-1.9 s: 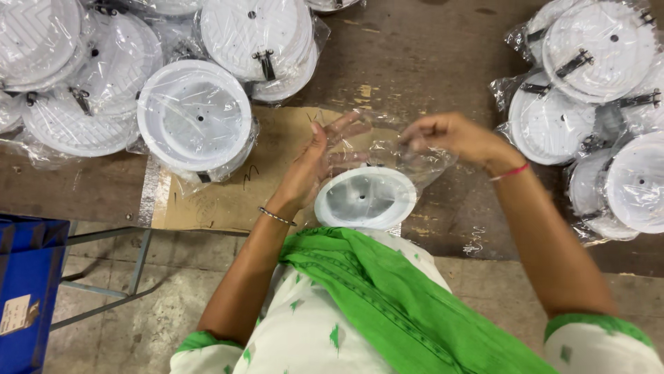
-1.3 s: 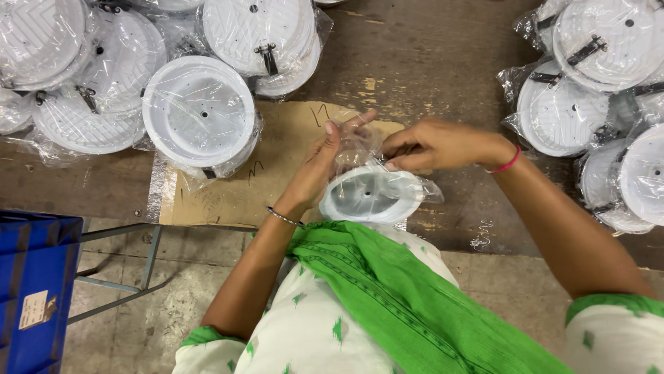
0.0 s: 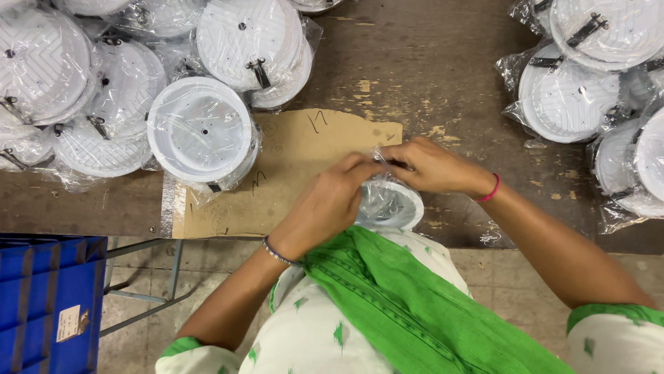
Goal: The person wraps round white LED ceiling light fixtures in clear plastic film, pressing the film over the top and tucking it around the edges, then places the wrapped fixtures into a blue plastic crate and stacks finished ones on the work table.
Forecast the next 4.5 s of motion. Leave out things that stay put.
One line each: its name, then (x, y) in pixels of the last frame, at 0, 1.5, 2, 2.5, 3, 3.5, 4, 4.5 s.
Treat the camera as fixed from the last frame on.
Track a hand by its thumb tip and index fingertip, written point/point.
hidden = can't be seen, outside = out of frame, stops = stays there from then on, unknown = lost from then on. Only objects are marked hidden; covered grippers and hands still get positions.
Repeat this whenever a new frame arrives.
round white light fixture in clear plastic: (384, 204) (381, 204) (374, 202) (372, 200) (288, 150) (227, 126) (234, 120) (193, 125)
left hand: (359, 186)/(381, 169) (379, 165)/(383, 157) (344, 176)/(367, 170) (345, 168)/(361, 154) (254, 163)/(252, 138) (188, 126)/(173, 113) (203, 117)/(181, 96) (102, 203)/(70, 183)
right hand: (390, 171)/(378, 163) (399, 167)/(384, 159) (388, 167)/(374, 163) (382, 177)/(374, 158) (337, 217)/(303, 199) (269, 140)/(270, 97) (265, 118)/(275, 91) (225, 184)/(220, 180)

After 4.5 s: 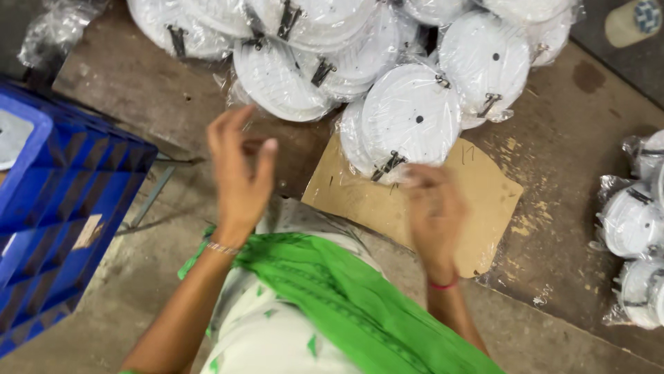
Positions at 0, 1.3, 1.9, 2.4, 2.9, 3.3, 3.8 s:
round white light fixture with black clips: outside outside outside outside outside (0, 127) outside
left hand: (272, 143)/(253, 107) outside outside outside outside outside outside
right hand: (413, 186)/(411, 181) (227, 114)/(225, 103) outside outside (1, 241)/(8, 237) (13, 157)/(17, 141) outside

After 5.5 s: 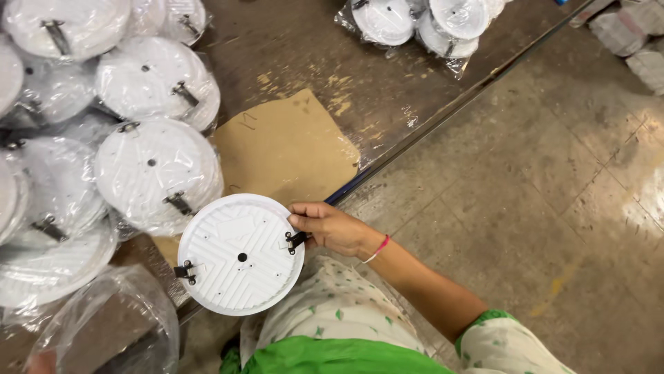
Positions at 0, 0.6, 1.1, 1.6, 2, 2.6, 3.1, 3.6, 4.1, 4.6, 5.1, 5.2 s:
round white light fixture with black clips: (242, 255) (285, 105) hidden hidden hidden hidden hidden hidden hidden hidden hidden hidden
right hand: (291, 216)/(276, 222) (297, 114)/(294, 102) unknown

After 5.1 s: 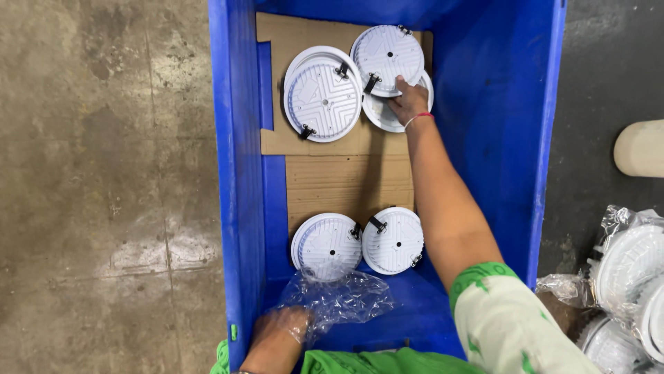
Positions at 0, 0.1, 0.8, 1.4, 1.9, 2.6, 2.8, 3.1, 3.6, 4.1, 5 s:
clear plastic bag: (337, 298) (337, 297) (340, 297) (344, 295) (347, 296) (341, 297) (341, 296) (339, 290) (318, 274) (316, 229) (313, 222)
round white light fixture with black clips: (387, 60) (389, 62) (400, 91) (401, 92) (406, 119) (391, 162) (390, 162) (387, 163) stops
round white light fixture with grey inside: (397, 104) (397, 104) (399, 100) (401, 100) (422, 118) (385, 169) stops
left hand: (297, 331)/(311, 316) (297, 332)/(311, 319) (296, 326)/(315, 316) (308, 317)/(314, 317) (313, 311)/(318, 313) (307, 313)/(309, 315) (306, 312)/(310, 313) (302, 304)/(304, 306) (284, 284)/(296, 271) (272, 255)/(299, 210) (275, 237)/(284, 195)
right hand: (396, 61)/(398, 64) (397, 63)/(402, 65) (407, 97)/(424, 109) (407, 94)/(406, 92) (407, 134)/(433, 129) (376, 195)/(375, 178) (376, 195)/(373, 178) (366, 199)/(361, 185) (350, 234)/(349, 221) (388, 173)/(416, 160) (396, 182)/(400, 175)

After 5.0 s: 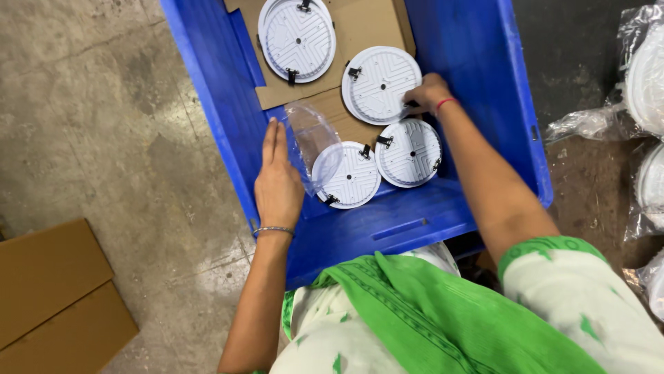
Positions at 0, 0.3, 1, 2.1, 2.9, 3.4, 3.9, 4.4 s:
clear plastic bag: (313, 143) (318, 141) (344, 136) outside outside outside outside outside
round white light fixture with black clips: (382, 85) (403, 83) (434, 174) outside outside outside outside outside
left hand: (285, 165)/(280, 125) (295, 162)/(289, 122) (394, 192)/(432, 142) outside outside outside outside outside
right hand: (399, 99)/(403, 92) (419, 84)/(429, 60) (453, 196)/(454, 170) outside outside outside outside outside

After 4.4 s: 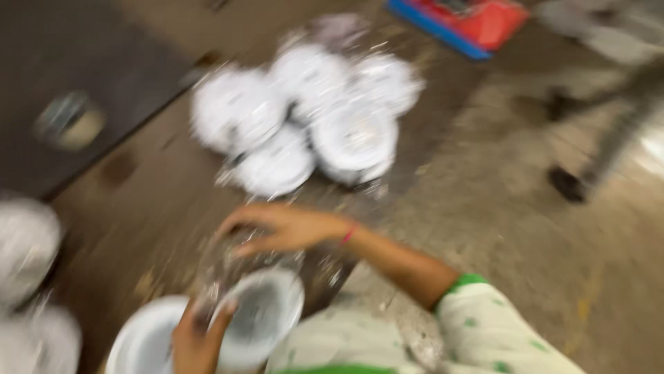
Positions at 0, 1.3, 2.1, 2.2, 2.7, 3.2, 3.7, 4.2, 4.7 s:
clear plastic bag: (249, 286) (262, 279) (252, 314) (249, 316) (260, 318) (263, 320) (267, 314) stops
round white light fixture with black clips: (257, 315) (268, 315) (262, 331) (261, 331) (269, 330) (270, 331) (275, 327) (273, 323) (274, 321)
left hand: (234, 301)/(222, 281) (203, 318)/(223, 294) (208, 336)/(222, 308) (207, 339)/(219, 310) (234, 323)/(234, 310) (276, 364)/(240, 317) (249, 308)/(228, 301) (243, 320)/(251, 301) (251, 296)/(248, 297)
right hand: (254, 260)/(228, 239) (285, 213)/(277, 211) (250, 310)/(252, 295) (249, 309)/(256, 293) (261, 291)/(260, 288) (258, 286)/(255, 289) (275, 283)/(258, 288) (266, 278)/(272, 274) (270, 290)/(259, 277)

